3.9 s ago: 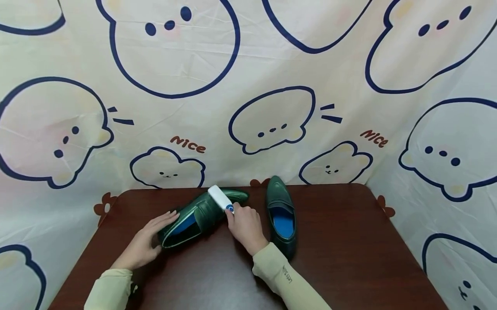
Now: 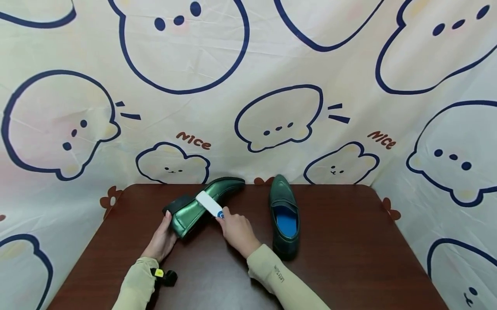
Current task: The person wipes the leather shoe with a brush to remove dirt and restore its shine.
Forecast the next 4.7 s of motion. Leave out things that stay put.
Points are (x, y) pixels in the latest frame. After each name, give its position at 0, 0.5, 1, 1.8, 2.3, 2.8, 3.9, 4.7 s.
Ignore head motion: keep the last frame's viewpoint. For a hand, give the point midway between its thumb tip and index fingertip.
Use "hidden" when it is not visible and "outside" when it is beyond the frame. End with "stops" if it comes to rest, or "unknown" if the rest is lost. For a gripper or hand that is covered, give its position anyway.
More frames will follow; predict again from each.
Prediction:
white and blue shoe brush: (220, 214) (205, 233) (222, 218) (220, 210) (206, 222) (228, 205) (226, 210) (224, 210)
left hand: (169, 208) (169, 208) (169, 208) (176, 214) stops
right hand: (214, 218) (203, 237) (217, 222) (213, 210) (201, 221) (221, 204) (219, 209) (218, 210)

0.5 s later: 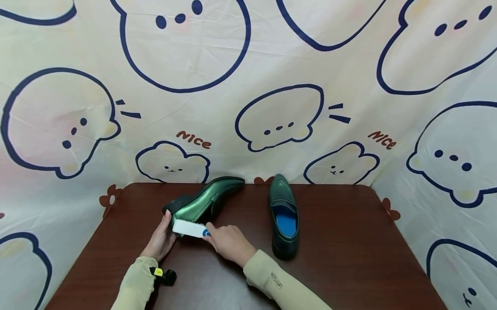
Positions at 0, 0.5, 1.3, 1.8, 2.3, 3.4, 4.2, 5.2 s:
white and blue shoe brush: (205, 232) (222, 218) (220, 210) (206, 222) (228, 204) (226, 209) (224, 210) (231, 203)
left hand: (169, 208) (169, 207) (176, 213) (175, 213) (176, 214) (177, 215) (176, 213) (175, 210)
right hand: (203, 237) (217, 221) (213, 210) (201, 220) (221, 204) (219, 208) (218, 209) (227, 205)

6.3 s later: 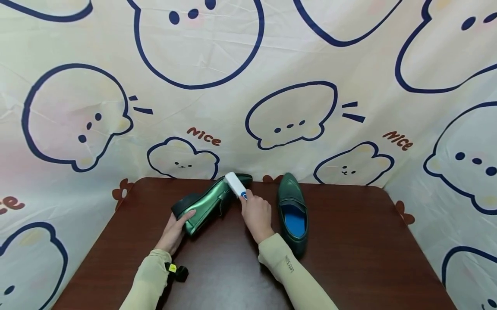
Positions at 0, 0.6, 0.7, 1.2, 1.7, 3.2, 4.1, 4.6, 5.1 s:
white and blue shoe brush: (244, 195) (239, 198) (243, 196) (231, 208) (242, 199) (240, 198) (241, 201) (228, 207) (241, 202)
left hand: (183, 205) (185, 205) (184, 205) (184, 205) (184, 205) (175, 206) (171, 205) stops
right hand: (236, 196) (232, 197) (236, 195) (224, 209) (235, 200) (235, 199) (236, 202) (224, 207) (234, 203)

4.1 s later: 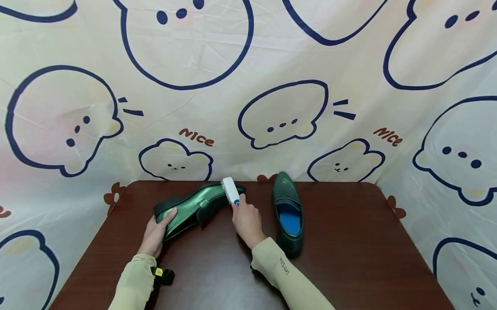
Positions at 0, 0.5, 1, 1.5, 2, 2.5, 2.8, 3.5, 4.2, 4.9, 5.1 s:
white and blue shoe brush: (236, 201) (223, 207) (235, 202) (233, 203) (224, 204) (234, 204) (236, 203) (229, 203) (242, 203) (227, 202) (234, 202)
right hand: (230, 203) (218, 207) (228, 203) (226, 203) (219, 206) (226, 205) (229, 204) (224, 205) (237, 203) (223, 203) (229, 203)

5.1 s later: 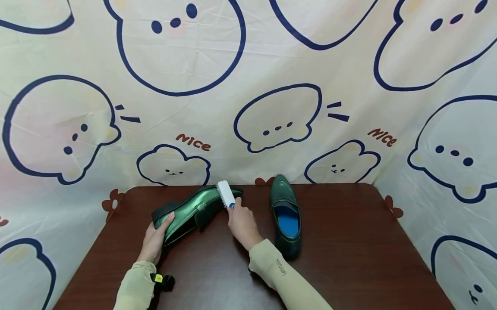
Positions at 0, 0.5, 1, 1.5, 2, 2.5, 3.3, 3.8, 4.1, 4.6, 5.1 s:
white and blue shoe brush: (231, 206) (242, 206) (228, 206) (246, 204) (246, 203) (246, 201) (246, 201) (235, 203) (247, 204) (229, 204) (245, 204)
left hand: (161, 214) (161, 214) (160, 214) (161, 214) (157, 214) (179, 213) (181, 205) stops
right hand: (226, 207) (237, 204) (222, 207) (241, 204) (241, 202) (240, 201) (241, 200) (230, 204) (241, 203) (225, 206) (239, 205)

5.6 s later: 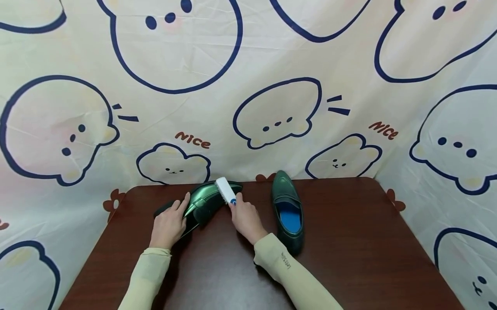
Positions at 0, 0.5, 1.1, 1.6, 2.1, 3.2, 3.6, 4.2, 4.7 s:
white and blue shoe brush: (233, 201) (245, 201) (246, 200) (260, 187) (322, 183) (335, 205) stops
right hand: (227, 203) (239, 202) (240, 202) (253, 189) (316, 184) (331, 207) (332, 204) (277, 183) (208, 217)

